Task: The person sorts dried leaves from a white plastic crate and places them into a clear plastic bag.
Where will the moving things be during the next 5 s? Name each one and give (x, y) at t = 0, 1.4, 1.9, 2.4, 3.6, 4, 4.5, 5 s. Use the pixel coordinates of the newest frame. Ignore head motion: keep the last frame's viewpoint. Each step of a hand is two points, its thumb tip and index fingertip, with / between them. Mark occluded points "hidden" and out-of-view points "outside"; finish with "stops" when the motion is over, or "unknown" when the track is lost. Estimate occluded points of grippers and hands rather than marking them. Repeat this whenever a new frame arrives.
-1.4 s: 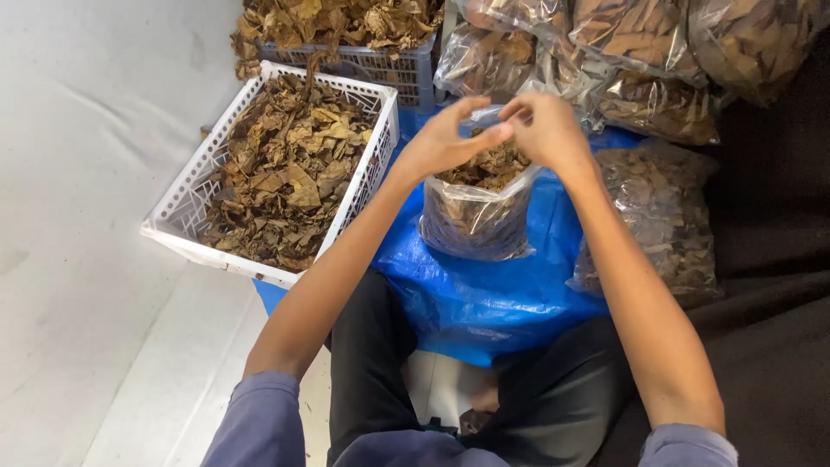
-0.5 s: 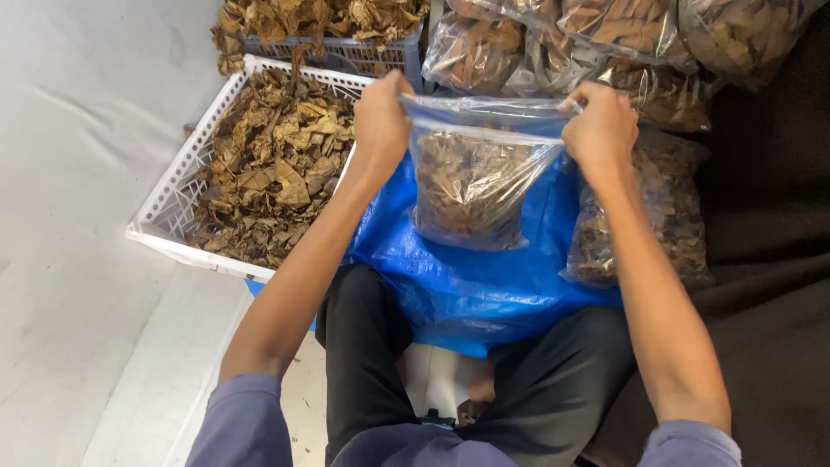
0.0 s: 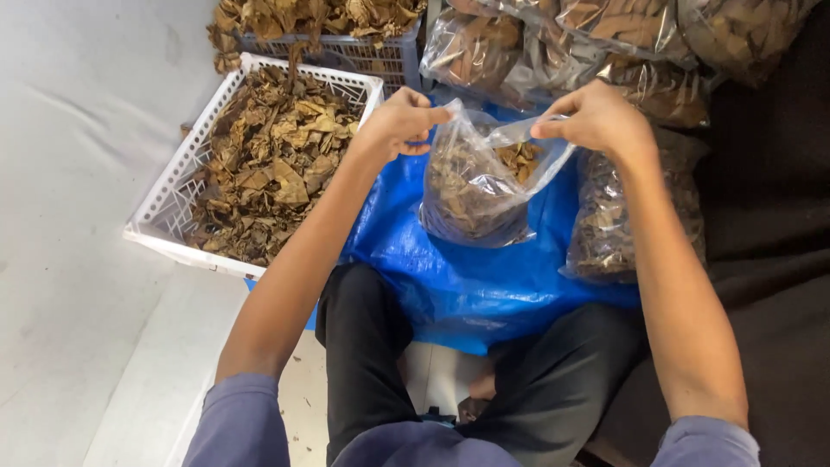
left hand: (449, 112)/(426, 110) (418, 97)/(420, 93) (395, 111)/(401, 121) (415, 100)/(412, 104) (414, 95)/(417, 98) (416, 115)/(429, 112) (441, 147)/(445, 135) (444, 135)/(464, 101)
right hand: (538, 133)/(546, 123) (564, 118)/(536, 122) (582, 146)/(566, 113) (576, 123)/(580, 110) (609, 127)/(594, 99) (571, 108)/(536, 97) (465, 189)/(456, 167) (456, 189)/(468, 165)

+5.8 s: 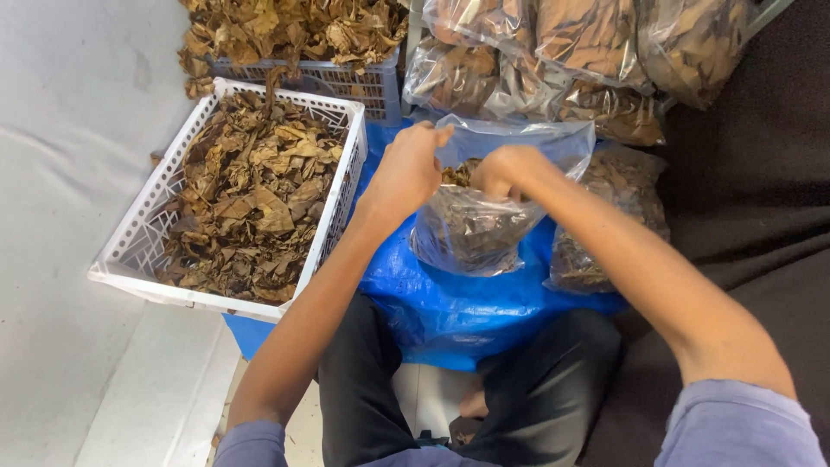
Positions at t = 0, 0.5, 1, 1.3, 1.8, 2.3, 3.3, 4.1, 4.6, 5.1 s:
left hand: (433, 161)/(453, 128) (436, 163)/(455, 124) (448, 162)/(458, 119) (458, 145)/(461, 107) (445, 154)/(448, 109) (446, 154)/(448, 105) (438, 157)/(439, 110) (258, 154)/(273, 145) (221, 210)/(214, 197) (229, 210)/(223, 204)
right hand: (498, 211)/(489, 194) (478, 200)/(478, 204) (467, 251)/(462, 184) (466, 201)/(481, 206) (480, 246)/(455, 166) (503, 229)/(463, 173) (505, 234)/(476, 186) (462, 122)/(446, 94) (282, 190)/(286, 168) (269, 214)/(265, 194)

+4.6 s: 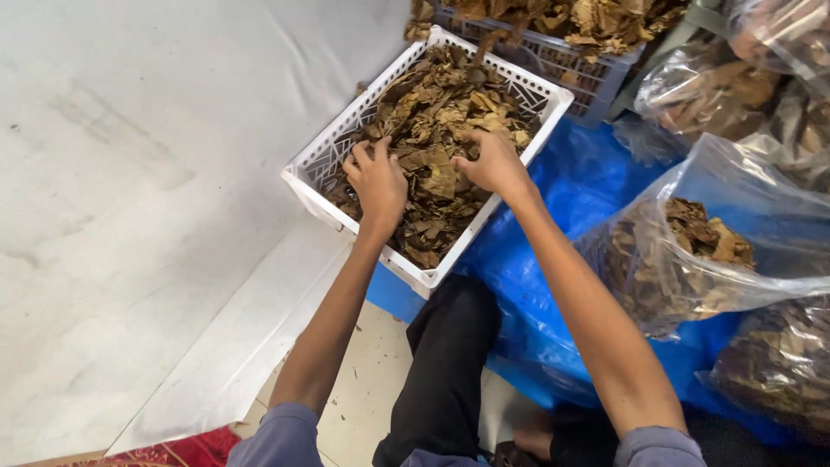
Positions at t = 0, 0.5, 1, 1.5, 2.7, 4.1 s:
left hand: (392, 157)/(390, 141) (397, 158)/(392, 150) (395, 156)/(397, 179) (382, 140)/(392, 140) (408, 141)/(413, 151) (395, 102)/(397, 112)
right hand: (454, 159)/(463, 136) (431, 177)/(433, 154) (424, 190)/(428, 169) (425, 177)/(429, 152) (419, 154)/(430, 138) (473, 128)/(469, 129)

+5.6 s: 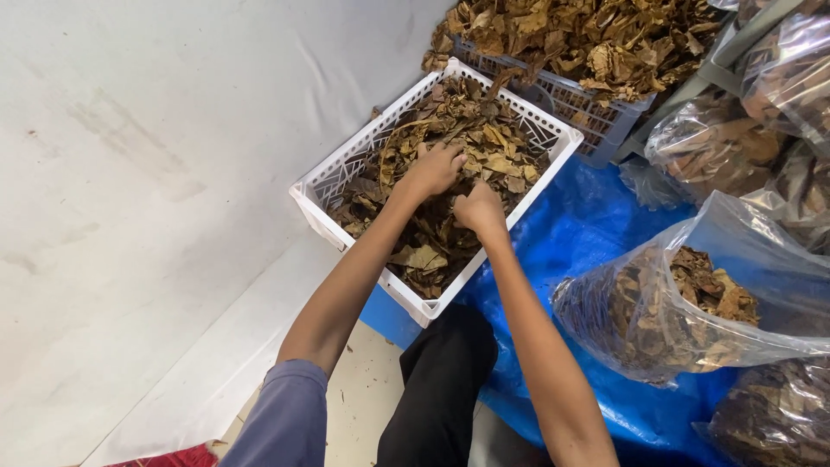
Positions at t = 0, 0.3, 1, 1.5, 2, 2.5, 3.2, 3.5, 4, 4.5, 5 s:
handful of dried brown leaves: (459, 185) (453, 188) (452, 190) (450, 180) (422, 187) (430, 187) (455, 180) (524, 161) (769, 264) (723, 265) (735, 297)
left hand: (464, 154)/(460, 150) (461, 156)/(454, 163) (445, 166)/(450, 166) (439, 163)/(439, 160) (406, 168)/(425, 167) (417, 163)/(428, 169) (452, 150)/(458, 159) (518, 125)/(528, 133) (782, 214)/(803, 237) (762, 223)/(726, 216) (751, 200)/(759, 209)
right hand: (466, 198)/(479, 188) (465, 185)/(477, 181) (468, 182)/(473, 175) (460, 176)/(459, 162) (443, 175)/(431, 161) (457, 168)/(448, 166) (468, 170)/(472, 151) (546, 156)/(547, 133) outside/(811, 241) (774, 271)/(739, 262) (816, 277)/(795, 261)

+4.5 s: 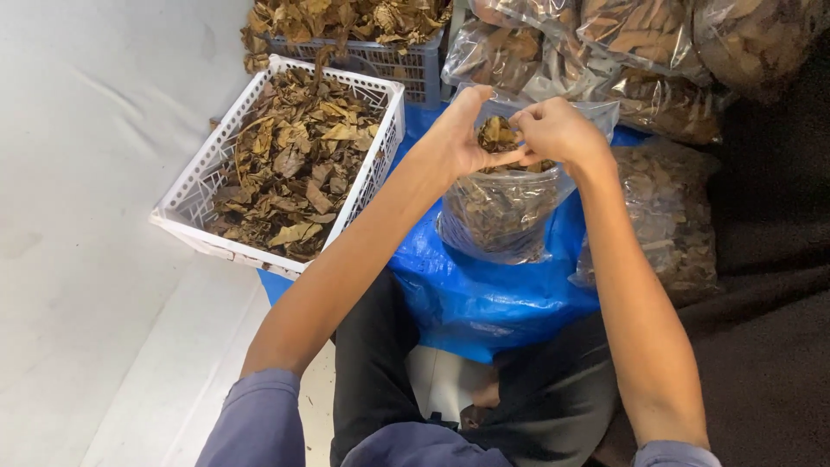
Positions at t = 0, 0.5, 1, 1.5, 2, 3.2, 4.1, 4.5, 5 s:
left hand: (491, 90)/(489, 99) (444, 67)/(474, 77) (285, 137)/(303, 139) (259, 160)/(255, 153) (252, 137)/(264, 147) (242, 134)/(266, 138) (244, 137)/(264, 135) (261, 147)/(268, 148) (254, 143)/(259, 135)
right hand: (526, 124)/(512, 130) (527, 111)/(520, 108) (356, 133)/(344, 126) (294, 161)/(304, 139) (289, 168)/(289, 141) (277, 157)/(276, 127) (272, 162)/(272, 131) (278, 162)/(270, 140) (278, 157)/(268, 136)

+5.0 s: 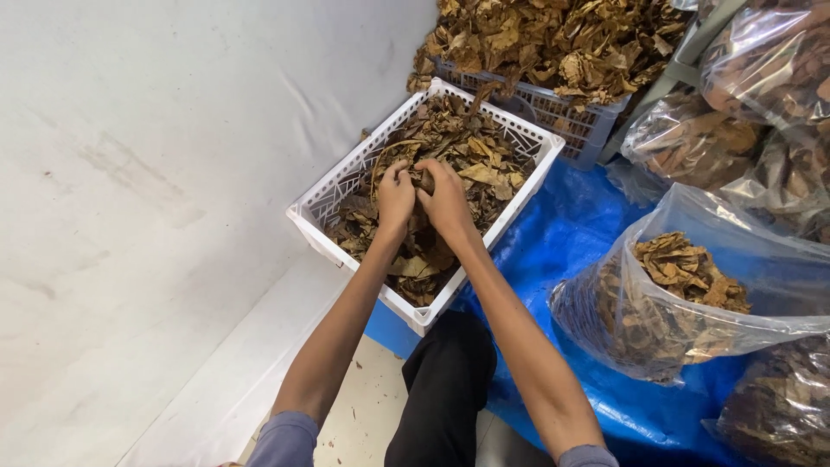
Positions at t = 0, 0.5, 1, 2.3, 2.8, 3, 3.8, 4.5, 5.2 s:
handful of dried brown leaves: (421, 182) (401, 181) (390, 192) (428, 172) (474, 163) (574, 158) (735, 251) hidden hidden
left hand: (401, 169)/(405, 159) (380, 172)/(395, 172) (369, 169)/(392, 180) (409, 158)/(408, 151) (456, 146)/(460, 146) (564, 134)/(583, 133) (781, 226)/(711, 208) (708, 324)/(707, 287) (693, 325)/(727, 282)
right hand: (422, 190)/(419, 167) (399, 184)/(394, 164) (394, 197)/(383, 180) (419, 183)/(421, 156) (471, 189)/(473, 153) (572, 183)/(576, 128) (748, 271)/(750, 231) (740, 299)/(742, 217) outside/(819, 264)

